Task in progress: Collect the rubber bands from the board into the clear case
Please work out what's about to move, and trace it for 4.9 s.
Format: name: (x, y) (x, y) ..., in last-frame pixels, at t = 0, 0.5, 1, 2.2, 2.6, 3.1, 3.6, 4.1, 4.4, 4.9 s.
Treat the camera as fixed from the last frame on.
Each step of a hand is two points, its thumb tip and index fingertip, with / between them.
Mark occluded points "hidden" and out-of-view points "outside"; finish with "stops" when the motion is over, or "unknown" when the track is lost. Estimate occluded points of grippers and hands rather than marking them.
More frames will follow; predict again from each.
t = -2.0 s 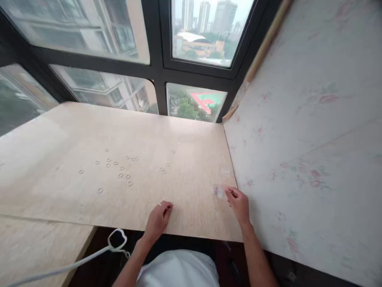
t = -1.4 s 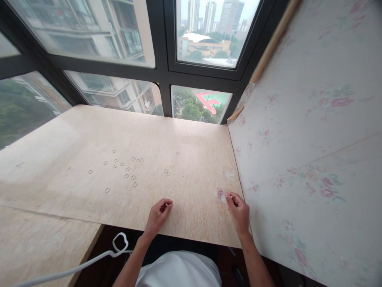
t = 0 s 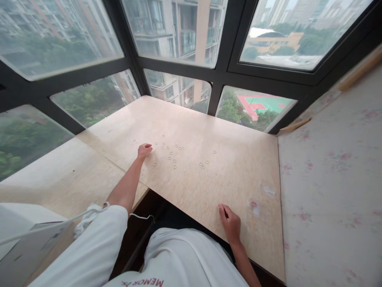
small rubber band: (169, 159) (169, 159) (169, 154) (249, 191) (266, 205) hidden hidden hidden hidden hidden
small rubber band: (201, 164) (201, 164) (201, 164) (201, 164) (201, 164) (201, 164) (201, 164) (200, 164) (203, 164) (249, 186)
left hand: (153, 149)/(153, 146) (167, 151)/(169, 149) (171, 154)/(169, 154) (248, 191)/(247, 190) (264, 204)/(268, 203) (223, 190)/(226, 190) (206, 193)/(210, 194) stops
right hand: (221, 207)/(218, 208) (220, 208)/(219, 209) (221, 206)/(219, 207) (224, 202)/(219, 205) (222, 208)/(220, 213) (223, 202)/(219, 207) (213, 172)/(212, 171) (202, 165)/(200, 166) (201, 165)/(202, 165) (248, 184)/(249, 188)

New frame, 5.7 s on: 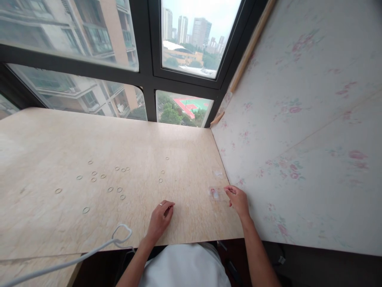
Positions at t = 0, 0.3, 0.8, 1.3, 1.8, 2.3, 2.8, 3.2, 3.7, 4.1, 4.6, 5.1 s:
small rubber band: (225, 189) (216, 198) hidden hidden hidden hidden hidden hidden hidden hidden hidden hidden
small rubber band: (167, 159) (167, 159) (167, 159) (167, 159) (167, 160) (179, 168) (217, 183) (220, 185) hidden hidden hidden hidden
left hand: (171, 207)/(175, 207) (171, 206)/(174, 206) (160, 171)/(162, 168) (167, 159)/(167, 159) (166, 159)/(167, 161) (178, 162)/(179, 168) (217, 181)/(216, 185) (221, 183)/(222, 187) (186, 187)/(187, 190) (166, 205)/(169, 206) (166, 214)/(169, 213) (165, 215)/(168, 216)
right hand: (226, 188)/(224, 189) (218, 199)/(217, 200) (202, 209)/(200, 221) (203, 209)/(209, 221) (202, 207)/(206, 222) (202, 205)/(203, 220) (203, 203)/(202, 219) (203, 204)/(201, 219) (202, 204)/(202, 219) (192, 197)/(193, 211) (130, 184)/(133, 188) (91, 184)/(92, 177)

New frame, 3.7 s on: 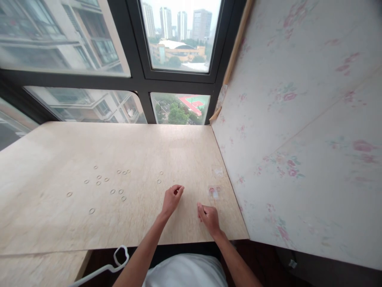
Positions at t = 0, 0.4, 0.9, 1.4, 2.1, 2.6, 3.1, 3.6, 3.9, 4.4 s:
small rubber band: (99, 177) (99, 177) (99, 177) (101, 177) (103, 177) (118, 175) (147, 175) (177, 185) (197, 191) (219, 189)
left hand: (183, 187)/(184, 190) (163, 206)/(166, 207) (163, 214)/(167, 214) (163, 215)/(165, 216) (162, 214)/(165, 213) (161, 213)/(164, 212) (160, 210)/(163, 212) (162, 210)/(165, 212) (163, 208)/(166, 210) (166, 207)/(167, 208)
right hand: (199, 204)/(200, 219) (188, 198)/(190, 211) (127, 187)/(131, 190) (96, 187)/(97, 181) (101, 181)/(105, 177) (113, 169)/(116, 173) (146, 172)/(151, 172) (178, 184)/(180, 178) (196, 190)/(199, 188) (222, 187)/(225, 188)

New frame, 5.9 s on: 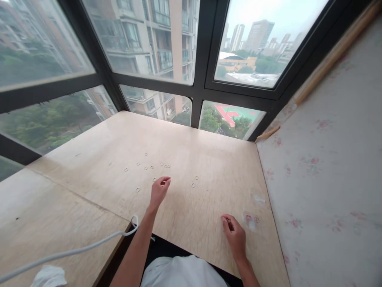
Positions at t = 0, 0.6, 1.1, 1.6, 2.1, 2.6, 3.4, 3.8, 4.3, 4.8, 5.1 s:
small rubber band: (162, 164) (161, 164) (172, 168) (234, 204) (258, 214) (257, 212) (249, 212) hidden hidden hidden hidden
left hand: (169, 180)/(170, 179) (161, 164)/(163, 166) (170, 167)/(172, 168) (235, 202)/(231, 198) (261, 215)/(259, 212) (259, 213)/(259, 212) (248, 212)/(250, 210) (195, 201)/(196, 200) (188, 202)/(192, 202) (188, 205)/(192, 203) (188, 206)/(192, 204)
right hand: (224, 219)/(222, 218) (224, 218)/(223, 217) (224, 217)/(223, 216) (227, 217)/(223, 216) (227, 224)/(224, 225) (224, 217)/(220, 219) (226, 222)/(223, 221) (225, 219)/(222, 218) (201, 191)/(200, 190) (169, 168)/(163, 163) (168, 170)/(164, 170)

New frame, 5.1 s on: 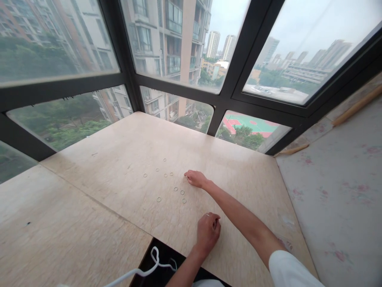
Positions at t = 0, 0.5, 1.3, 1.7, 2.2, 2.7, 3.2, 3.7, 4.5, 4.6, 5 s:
small rubber band: (186, 176) (191, 185) (296, 260) (299, 254) hidden hidden hidden hidden hidden hidden hidden
small rubber band: (217, 197) (217, 197) (217, 197) (217, 197) (217, 197) (217, 197) (219, 200) (269, 235) (287, 242) (284, 241) hidden
left hand: (216, 223)/(220, 220) (216, 225)/(220, 224) (221, 224)/(222, 224) (221, 221)/(221, 220) (220, 219)/(219, 217) (215, 204)/(212, 198) (219, 202)/(219, 203) (271, 236)/(269, 236) (287, 244)/(285, 245) (283, 241)/(282, 242) (227, 223)/(227, 227)
right hand: (190, 179)/(185, 179) (196, 190)/(190, 187) (298, 257)/(296, 255) (301, 254)/(297, 249) (279, 259)/(271, 256) (254, 255)/(247, 253) (255, 257)/(249, 254) (255, 259)/(249, 256) (256, 261)/(252, 265) (256, 261)/(251, 262) (256, 260)/(249, 258)

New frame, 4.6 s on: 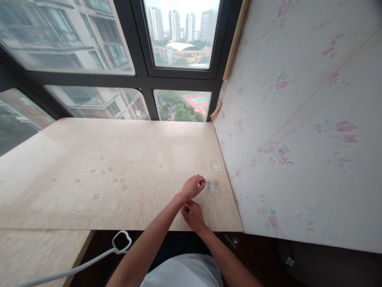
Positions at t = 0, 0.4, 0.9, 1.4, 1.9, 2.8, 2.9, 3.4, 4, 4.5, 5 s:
small rubber band: (122, 181) (122, 181) (122, 181) (123, 180) (128, 183) (178, 180) (191, 182) (212, 188) hidden hidden hidden
left hand: (204, 184)/(205, 185) (162, 191)/(162, 194) (151, 206)/(145, 215) (149, 207)/(148, 211) (147, 205)/(145, 211) (148, 202)/(146, 209) (149, 202)/(147, 209) (150, 201)/(148, 208) (147, 199)/(146, 205) (109, 184)/(111, 182) (114, 186)/(114, 186)
right hand: (185, 207)/(181, 210) (183, 207)/(179, 208) (160, 193)/(160, 192) (122, 182)/(121, 182) (129, 185)/(129, 185) (177, 178)/(183, 179) (190, 182)/(195, 181) (210, 188)/(214, 188) (197, 202)/(198, 202) (195, 206)/(198, 205) (195, 207)/(198, 206)

